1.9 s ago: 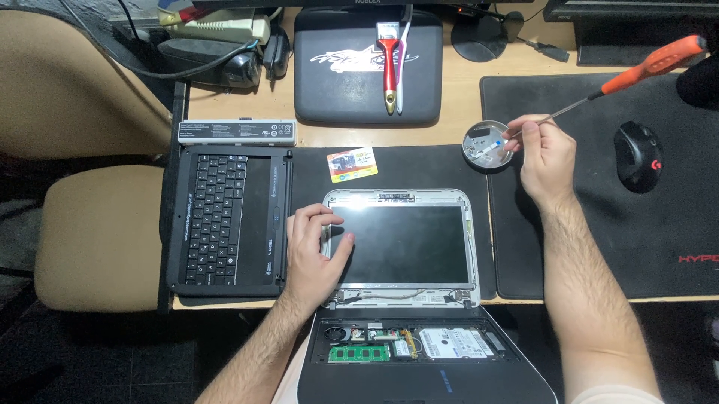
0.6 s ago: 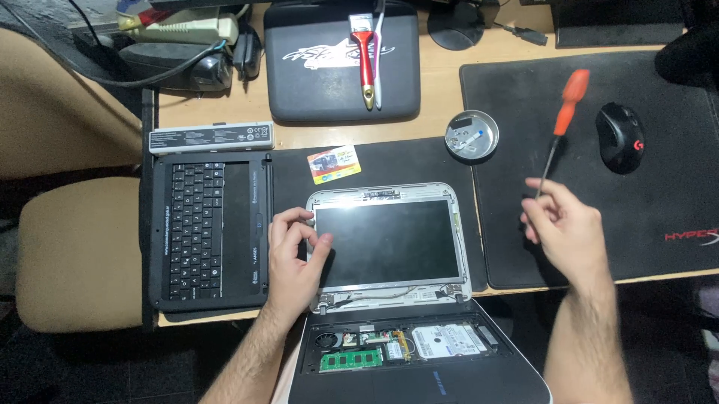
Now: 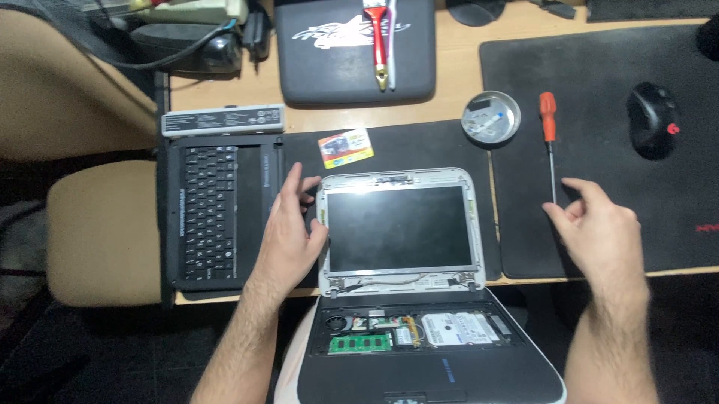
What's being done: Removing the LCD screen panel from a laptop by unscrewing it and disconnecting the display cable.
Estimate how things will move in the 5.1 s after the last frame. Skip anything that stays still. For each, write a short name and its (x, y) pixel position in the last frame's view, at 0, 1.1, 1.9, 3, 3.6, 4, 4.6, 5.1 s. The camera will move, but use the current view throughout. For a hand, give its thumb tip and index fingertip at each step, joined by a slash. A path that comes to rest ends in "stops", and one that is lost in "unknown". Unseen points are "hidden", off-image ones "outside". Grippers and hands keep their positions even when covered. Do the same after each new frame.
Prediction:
white and black opened laptop: (403, 292) (403, 292) (403, 292) (394, 249) (392, 232) (389, 199) stops
LCD screen panel: (399, 229) (399, 229) (399, 229) (391, 181) (391, 170) (391, 168) (394, 173) (401, 192)
left hand: (314, 223)/(298, 165) (354, 204)/(347, 189) (360, 215)/(333, 186) (297, 189)/(287, 150) (315, 175)/(294, 123) (319, 163)/(313, 120) (306, 166)/(309, 133) (308, 212)/(312, 200)
right hand: (550, 209)/(566, 185) (443, 181)/(452, 181) (452, 214)/(473, 179) (467, 193)/(486, 141) (458, 163)/(478, 102) (457, 164)/(469, 103) (469, 156)/(489, 122) (482, 206)/(483, 183)

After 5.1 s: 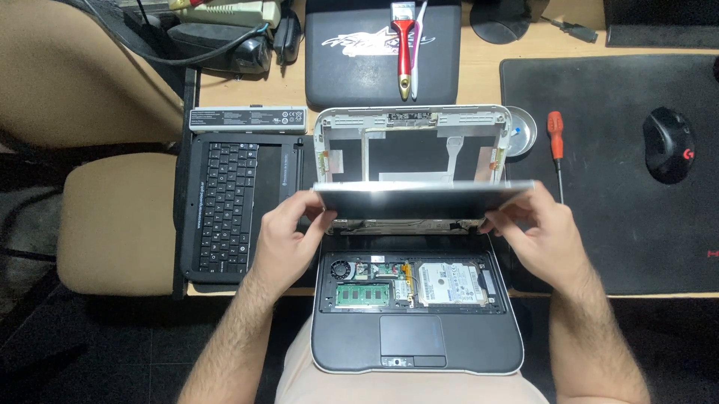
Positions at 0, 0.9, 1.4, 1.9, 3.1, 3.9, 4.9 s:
orange-handled screwdriver: (558, 171) (558, 171) (558, 171) (558, 171) (558, 171) (588, 167) (532, 169)
LCD screen panel: (418, 200) (409, 264) stops
left hand: (327, 213)/(332, 202) (326, 255)/(336, 254) (376, 250)/(385, 242) (410, 240)/(407, 227) (416, 238)/(409, 221) (417, 220)/(420, 218) (417, 215)/(420, 215)
right hand: (498, 220)/(500, 197) (491, 264)/(479, 255) (438, 243)/(440, 224) (433, 222)/(437, 213) (519, 184)/(522, 181) (515, 211)/(543, 189) (457, 220)/(469, 208)

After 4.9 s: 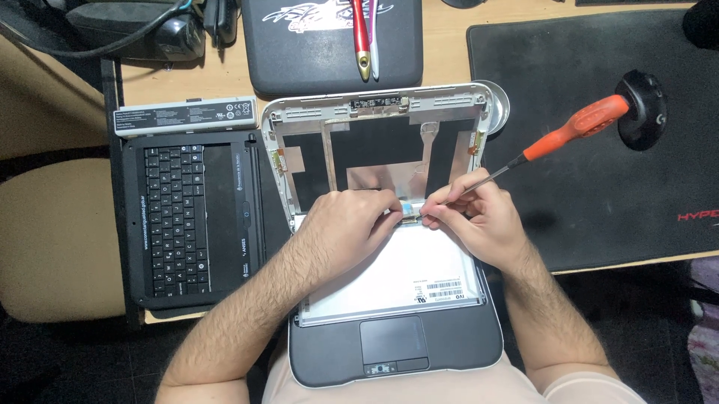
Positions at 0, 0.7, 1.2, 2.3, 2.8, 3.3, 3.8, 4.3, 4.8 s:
orange-handled screwdriver: (515, 163) (519, 171) (513, 178) (558, 178) (557, 153) (549, 158) stops
LCD screen panel: (388, 261) (388, 261) (388, 261) (388, 261) (388, 261) (387, 259) (391, 243) (393, 237) (444, 235)
left hand: (391, 211)/(394, 210) (392, 211)/(395, 210) (391, 211)/(394, 209) (392, 208)/(396, 205) (309, 248)/(310, 242) (294, 253)/(308, 249) (296, 249)/(301, 246) (301, 257)/(308, 257) (315, 243)/(326, 243)
right hand: (434, 211)/(446, 198) (432, 210)/(448, 197) (427, 213)/(443, 201) (451, 210)/(466, 198) (525, 209)/(538, 173) (478, 239)/(466, 226) (478, 234)/(476, 233) (482, 244)/(480, 231) (532, 251)/(524, 211)

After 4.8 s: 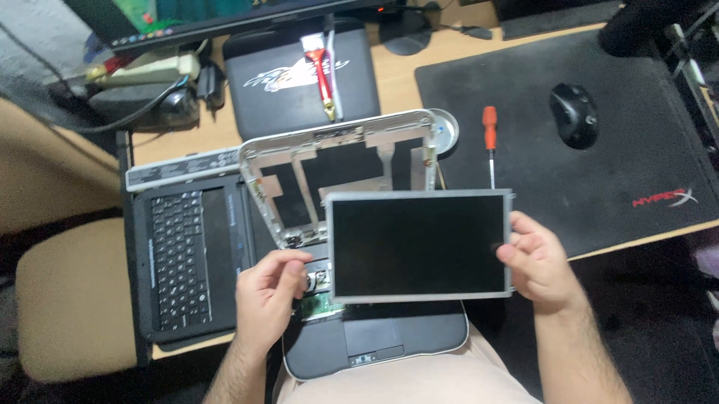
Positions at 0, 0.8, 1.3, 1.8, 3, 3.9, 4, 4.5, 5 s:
LCD screen panel: (419, 246) (565, 119) (538, 134) (529, 129) (506, 136) (506, 136) (506, 136) (538, 115) (578, 89)
black computer mouse: (574, 114) (574, 114) (574, 114) (574, 114) (571, 119) (695, 196) stops
left hand: (298, 261)/(310, 262) (284, 249)/(287, 254) (277, 247)/(282, 255) (281, 251)/(285, 258) (291, 248)/(294, 257) (291, 244)/(294, 253) (297, 247)/(299, 255) (286, 245)/(291, 253) (266, 235)/(244, 208)
right hand: (498, 250)/(488, 216) (571, 184)/(598, 180) (565, 188)/(548, 197) (551, 185)/(531, 202) (561, 139)/(624, 107) (636, 192)/(669, 181) (537, 194)/(545, 177) (515, 176)/(550, 146) (549, 144)/(585, 122)

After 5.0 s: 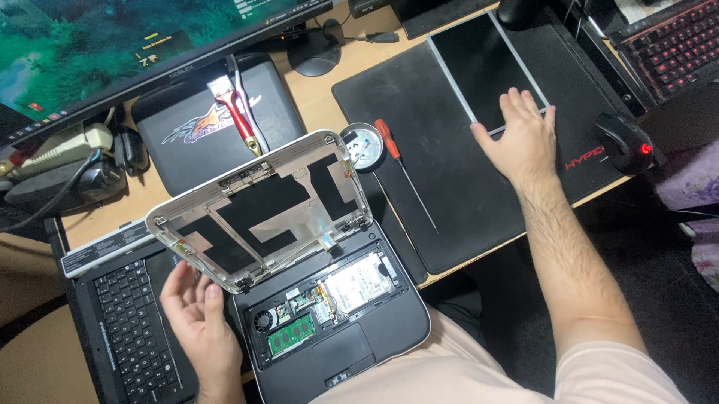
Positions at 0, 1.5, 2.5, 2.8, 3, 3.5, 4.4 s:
orange-handled screwdriver: (404, 171) (404, 171) (404, 171) (404, 171) (404, 171) (427, 153) (371, 189)
white and black opened laptop: (301, 258) (283, 238) (280, 248) (280, 243) stops
left hand: (212, 287)/(184, 265) (287, 270)/(244, 240) (244, 306)/(216, 283) (242, 303)/(228, 282) (246, 303)/(229, 281) (242, 308)/(234, 284) (287, 262)/(281, 254)
right hand: (475, 126)/(503, 98) (314, 267)/(308, 213) (374, 237)/(372, 201) (369, 245)/(370, 204) (383, 212)/(388, 189) (429, 168)/(433, 179) (354, 202)/(358, 197)

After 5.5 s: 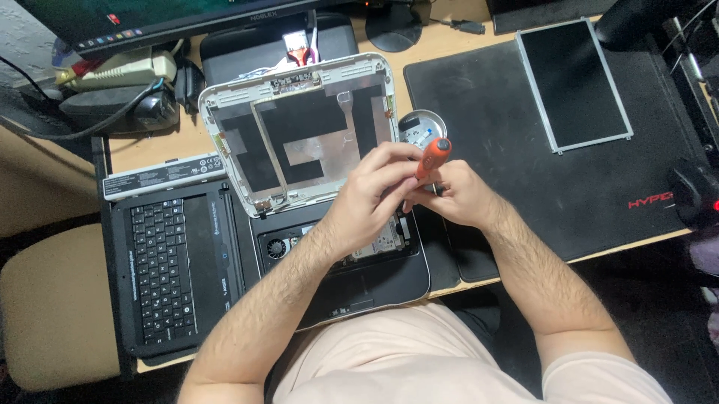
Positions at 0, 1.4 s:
left hand: (415, 177)/(431, 168) (419, 188)/(410, 190)

